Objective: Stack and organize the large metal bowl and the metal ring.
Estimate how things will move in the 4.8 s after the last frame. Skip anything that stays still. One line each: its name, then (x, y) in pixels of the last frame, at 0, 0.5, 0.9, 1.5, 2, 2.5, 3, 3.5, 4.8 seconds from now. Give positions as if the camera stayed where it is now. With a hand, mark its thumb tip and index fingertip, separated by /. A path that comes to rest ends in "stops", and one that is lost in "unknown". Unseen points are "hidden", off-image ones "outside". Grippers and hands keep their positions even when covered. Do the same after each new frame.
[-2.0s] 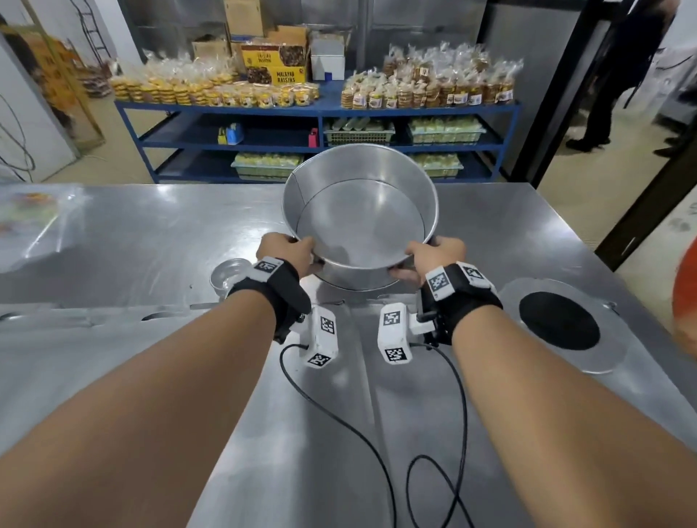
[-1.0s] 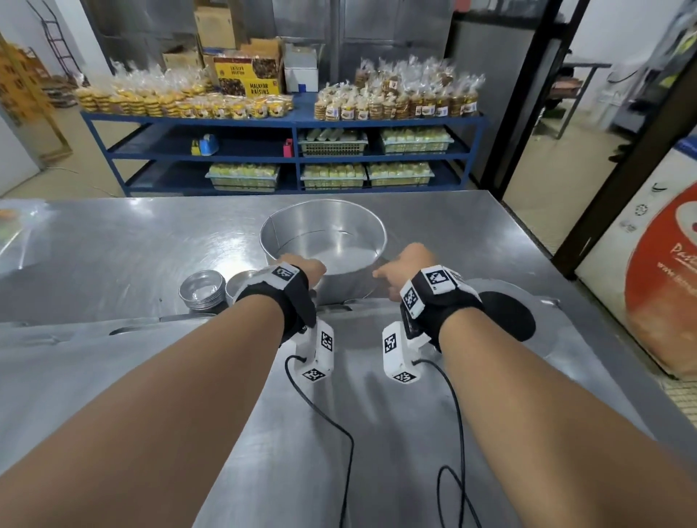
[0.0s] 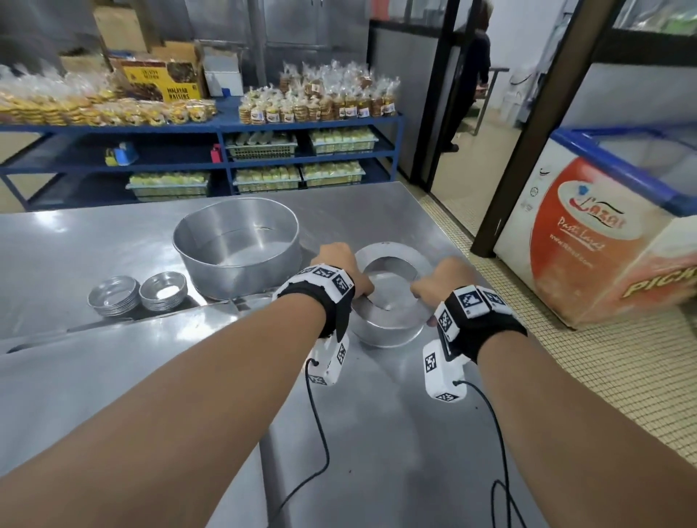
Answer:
deep metal ring pan: (390, 294) (296, 338) (105, 501) outside outside outside outside stops
left hand: (366, 291)/(350, 283) (200, 260)/(232, 316) outside unknown
right hand: (420, 293)/(432, 288) (320, 362)/(357, 322) outside outside unknown

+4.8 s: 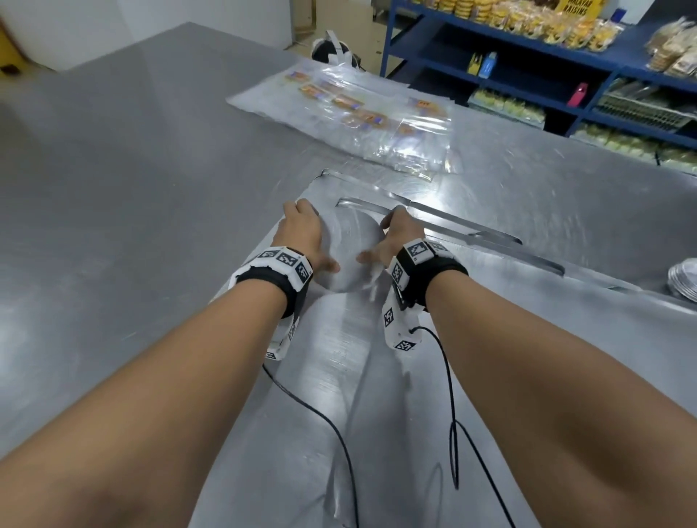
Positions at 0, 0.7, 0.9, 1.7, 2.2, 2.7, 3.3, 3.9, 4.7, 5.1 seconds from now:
flat round metal disc: (348, 248) outside outside hidden outside outside outside hidden outside outside
left hand: (341, 267)/(308, 218) (568, 318)/(555, 244) outside unknown
right hand: (354, 258)/(385, 227) (652, 351)/outside outside unknown

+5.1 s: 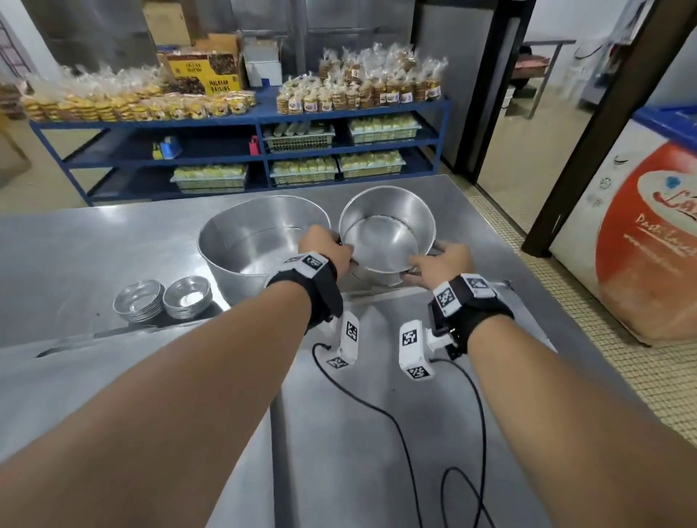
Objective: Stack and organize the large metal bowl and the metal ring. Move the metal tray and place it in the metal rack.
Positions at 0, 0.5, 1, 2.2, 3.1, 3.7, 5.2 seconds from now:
deep metal ring pan: (387, 234) (379, 244) stops
shiny flat metal tray: (109, 414) (109, 414) (109, 414) (70, 465) (61, 519) outside outside
left hand: (350, 244)/(348, 252) (347, 245)/(350, 255) (345, 278)/(341, 282) outside unknown
right hand: (409, 266)/(412, 250) (399, 245)/(404, 259) (377, 289)/(388, 282) outside unknown

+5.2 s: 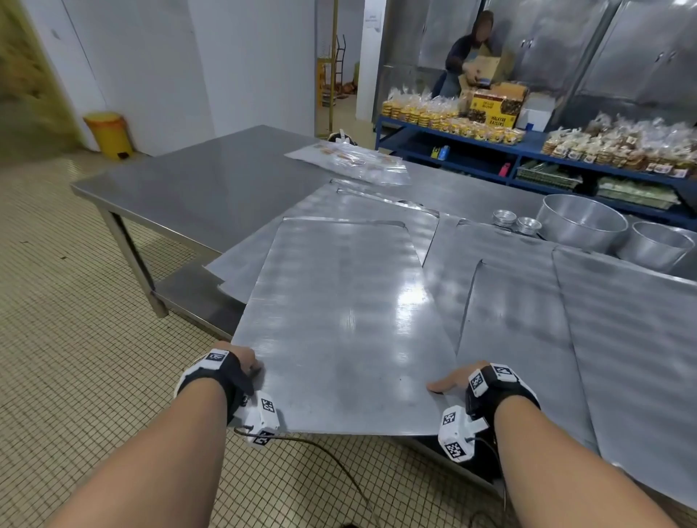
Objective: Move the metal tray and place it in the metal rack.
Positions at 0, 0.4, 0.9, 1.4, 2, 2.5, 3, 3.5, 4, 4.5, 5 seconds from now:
shiny flat metal tray: (346, 316) (342, 279) (338, 262) (325, 254) (329, 252) (327, 255) (315, 274) (305, 308) (297, 326) (306, 318) (305, 310)
left hand: (262, 381)/(256, 364) (259, 317)/(243, 315) (257, 284)/(252, 284) (253, 274)/(240, 274) (253, 275)/(243, 269) (258, 277)/(250, 279) (238, 296)/(228, 294) (216, 335)/(203, 331) (209, 339)/(201, 340) (253, 296)/(242, 297) (265, 284)/(247, 281)
right hand: (433, 390)/(456, 395) (407, 336)/(421, 346) (386, 324)/(407, 330) (354, 315)/(388, 332) (358, 316)/(394, 322) (364, 318)/(405, 319) (351, 358)/(400, 358) (336, 413)/(379, 412) (333, 399)/(380, 423) (372, 341)/(388, 365) (371, 341)/(394, 373)

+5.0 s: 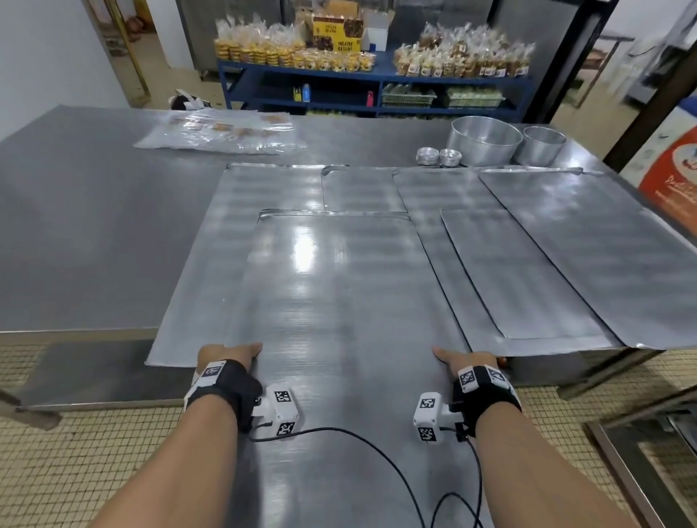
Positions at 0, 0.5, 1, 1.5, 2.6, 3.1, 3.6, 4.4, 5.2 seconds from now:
shiny flat metal tray: (340, 354) (349, 344) (469, 337) (678, 420) outside outside outside outside outside
left hand: (266, 346)/(238, 355) (274, 322)/(248, 332) (388, 295)/(361, 296) (549, 327)/(518, 316) outside outside outside outside outside
right hand: (437, 353)/(468, 370) (443, 348)/(470, 366) (575, 388)/(598, 420) outside outside outside outside outside outside

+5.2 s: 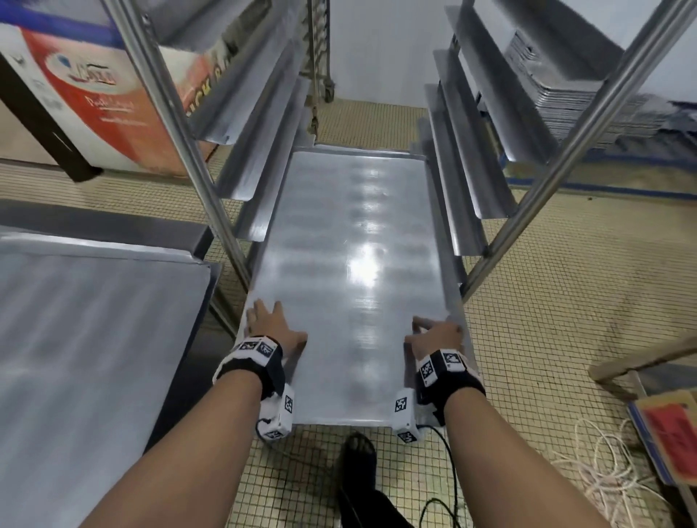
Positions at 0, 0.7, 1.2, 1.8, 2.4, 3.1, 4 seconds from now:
shiny flat metal tray: (357, 278) (356, 280) (359, 241) (365, 197) (364, 185) (285, 239) (285, 239)
dull flat metal tray: (82, 365) (82, 365) (82, 365) (82, 365) (82, 365) (82, 365) (56, 359)
left hand: (303, 334)/(273, 300) (290, 415)/(312, 358) (294, 362)/(318, 311) (309, 305)/(324, 259) (307, 277)/(324, 239) (239, 327)/(238, 322) (67, 507)/outside
right hand: (409, 345)/(403, 329) (417, 420)/(405, 370) (414, 368)/(403, 321) (402, 307)/(401, 264) (405, 281)/(398, 245) (356, 313)/(354, 309) (142, 322)/(151, 303)

